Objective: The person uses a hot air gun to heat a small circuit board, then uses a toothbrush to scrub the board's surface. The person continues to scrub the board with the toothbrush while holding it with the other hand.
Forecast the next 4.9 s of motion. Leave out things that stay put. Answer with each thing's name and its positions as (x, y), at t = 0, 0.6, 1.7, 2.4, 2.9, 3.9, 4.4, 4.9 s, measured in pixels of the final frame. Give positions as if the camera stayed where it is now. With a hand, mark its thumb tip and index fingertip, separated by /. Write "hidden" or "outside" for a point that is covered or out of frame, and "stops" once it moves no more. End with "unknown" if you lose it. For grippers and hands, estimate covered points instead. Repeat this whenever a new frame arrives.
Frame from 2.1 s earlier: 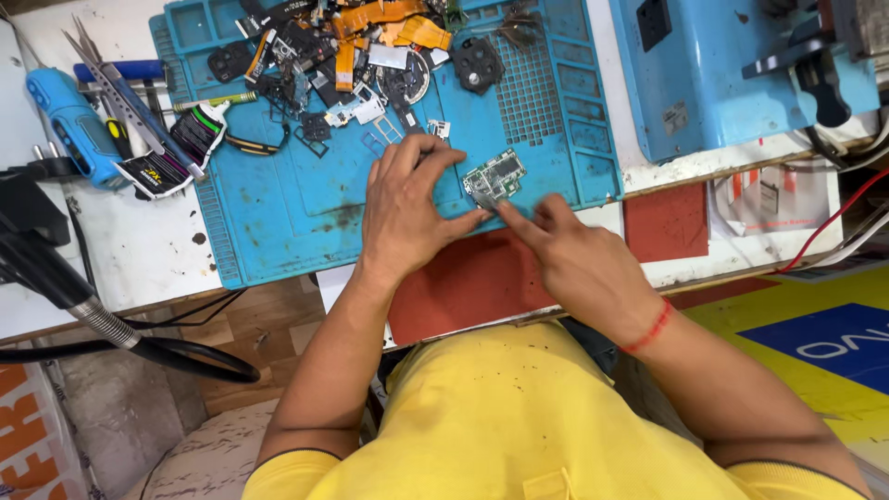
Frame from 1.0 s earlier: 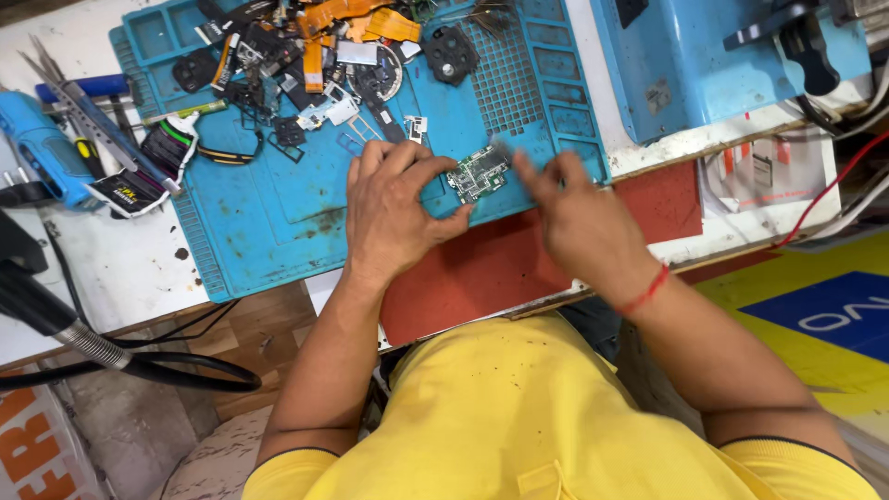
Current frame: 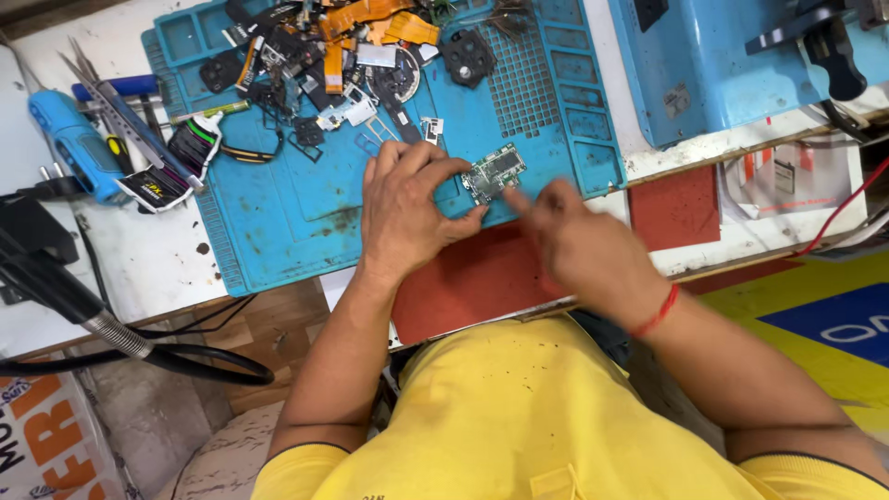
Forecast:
purple toothbrush: (500, 190) (493, 191) (516, 157) (490, 189) (498, 176) (501, 147) (506, 165) (499, 171)
right hand: (536, 226)/(511, 186) (549, 239)/(508, 184) (544, 212)/(520, 158) (539, 230)/(505, 186) (536, 226)/(505, 175) (541, 205)/(505, 156) (539, 224)/(513, 176) (547, 223)/(510, 175)

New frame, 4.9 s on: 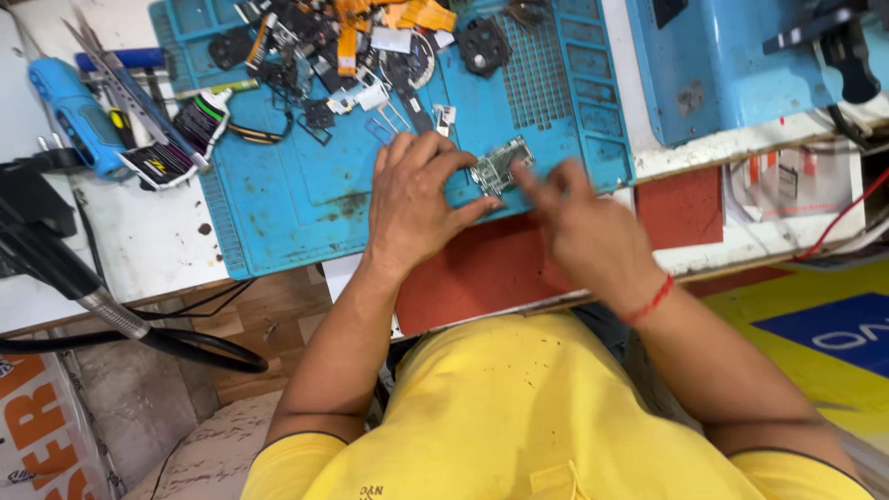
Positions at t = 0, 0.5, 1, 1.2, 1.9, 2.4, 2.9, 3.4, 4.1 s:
purple toothbrush: (511, 165) (504, 176) (502, 190) (515, 164) (512, 160) (502, 184) (502, 186) (499, 187) (509, 190)

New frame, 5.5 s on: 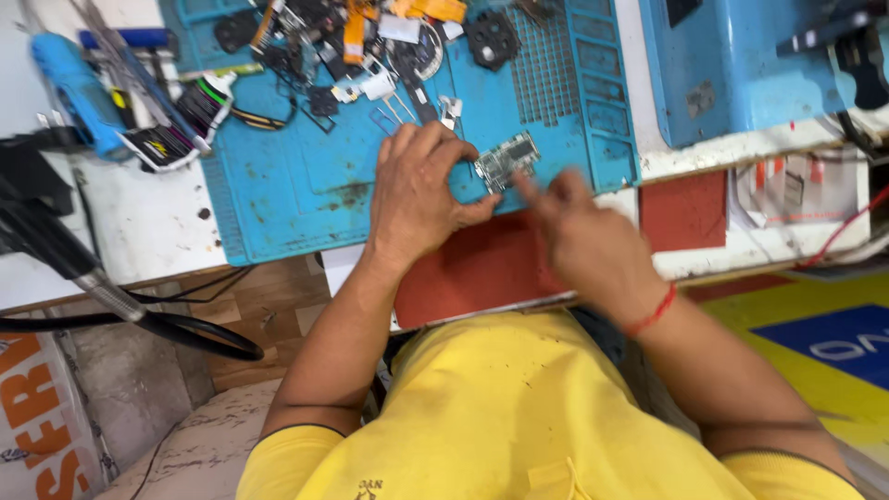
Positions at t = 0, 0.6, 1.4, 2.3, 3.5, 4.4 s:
small green circuit board: (506, 161) (508, 166) (502, 182) (504, 183) (500, 174) (502, 176)
purple toothbrush: (513, 176) (526, 155) (530, 211) (501, 210) (496, 199) (511, 191)
right hand: (549, 216)/(529, 173) (560, 207)/(527, 161) (560, 259)/(543, 209) (548, 254)/(512, 206) (531, 231)/(500, 186) (543, 229)/(520, 191)

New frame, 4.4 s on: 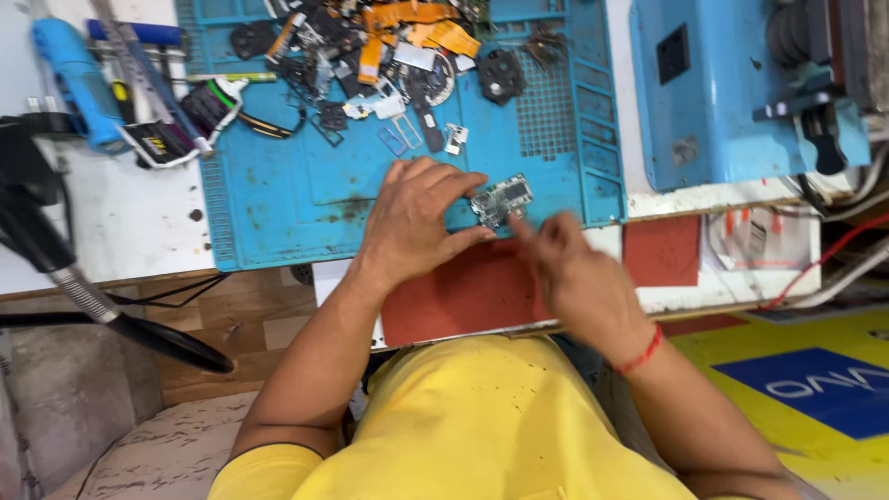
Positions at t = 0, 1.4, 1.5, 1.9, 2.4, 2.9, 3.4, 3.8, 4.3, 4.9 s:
purple toothbrush: (507, 215) (520, 203) (510, 215) (503, 217) (494, 220) (496, 227) (513, 220) (507, 228) (498, 223) (534, 173)
right hand: (536, 254)/(516, 216) (543, 249)/(530, 211) (544, 253)/(518, 211) (540, 253)/(510, 211) (530, 255)/(501, 212) (534, 261)/(501, 213) (554, 258)/(522, 214) (547, 257)/(523, 214) (548, 258)/(506, 212) (556, 229)/(535, 181)

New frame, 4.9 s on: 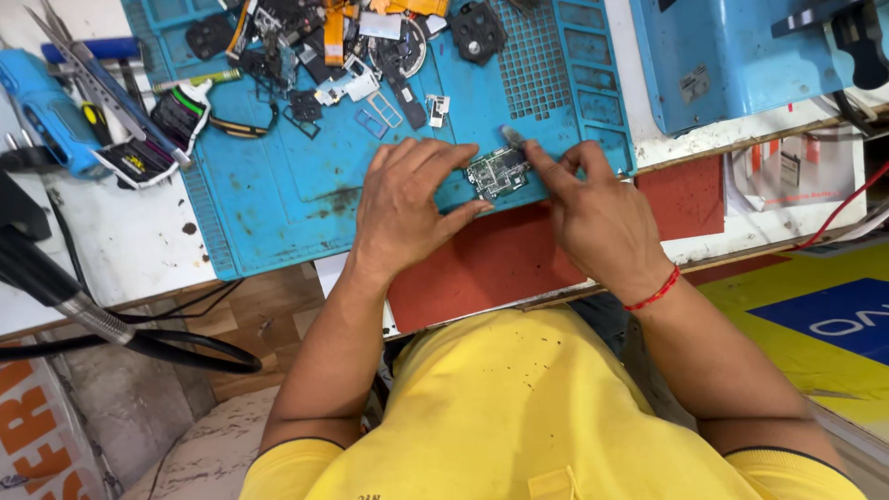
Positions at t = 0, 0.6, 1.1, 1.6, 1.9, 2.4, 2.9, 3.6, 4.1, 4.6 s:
purple toothbrush: (521, 143) (501, 199) (492, 203) (503, 200) (514, 157) (502, 179) (507, 196) (537, 162) (497, 188) (493, 195)
left hand: (488, 212)/(477, 152) (488, 215)/(480, 155) (485, 214)/(477, 152) (488, 211)/(477, 150) (492, 216)/(477, 153) (486, 213)/(476, 155) (489, 215)/(477, 158) (486, 207)/(467, 167) stops
right hand: (550, 201)/(522, 152) (546, 235)/(507, 186) (541, 230)/(501, 187) (551, 241)/(510, 192) (552, 217)/(521, 167) (554, 234)/(513, 188) (556, 245)/(518, 195) (569, 211)/(544, 169) (557, 224)/(511, 184) (546, 230)/(506, 183)

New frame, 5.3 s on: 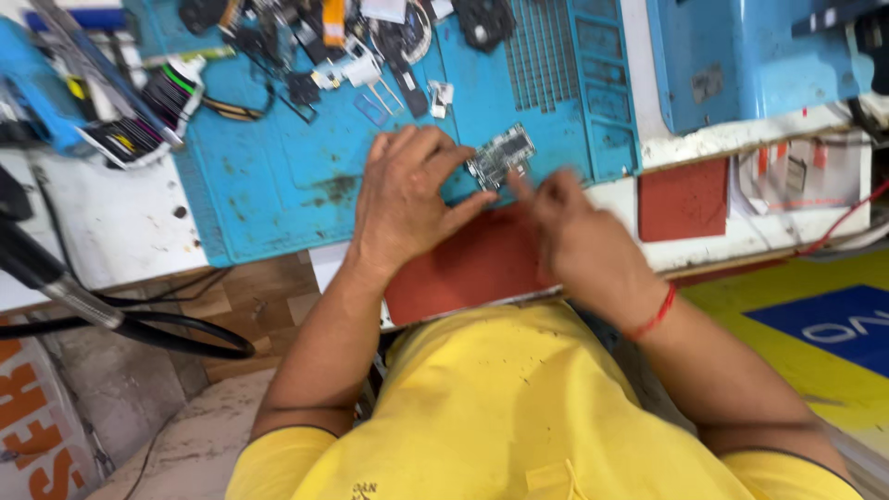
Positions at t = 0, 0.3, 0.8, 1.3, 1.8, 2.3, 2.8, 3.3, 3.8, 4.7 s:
small green circuit board: (500, 156) (504, 160) (501, 159) (498, 167) (497, 160) (496, 166) (498, 159) (484, 167) stops
purple toothbrush: (507, 172) (497, 187) (493, 186) (496, 193) (503, 176) (521, 175) (518, 196) (498, 234) (514, 257) (532, 241)
left hand: (491, 204)/(472, 157) (490, 203)/(472, 157) (485, 199)/(471, 142) (487, 202)/(466, 153) (490, 202)/(463, 156) (481, 201)/(464, 158) (483, 194)/(468, 157) (471, 220)/(477, 204) (488, 231)/(498, 204) (478, 210)/(460, 166)
right hand: (550, 230)/(518, 172) (541, 224)/(508, 175) (533, 219)/(501, 171) (534, 225)/(502, 179) (545, 215)/(517, 176) (539, 221)/(519, 164) (530, 218)/(530, 194) (524, 268)/(513, 234) (546, 292)/(523, 257) (566, 290)/(544, 249)

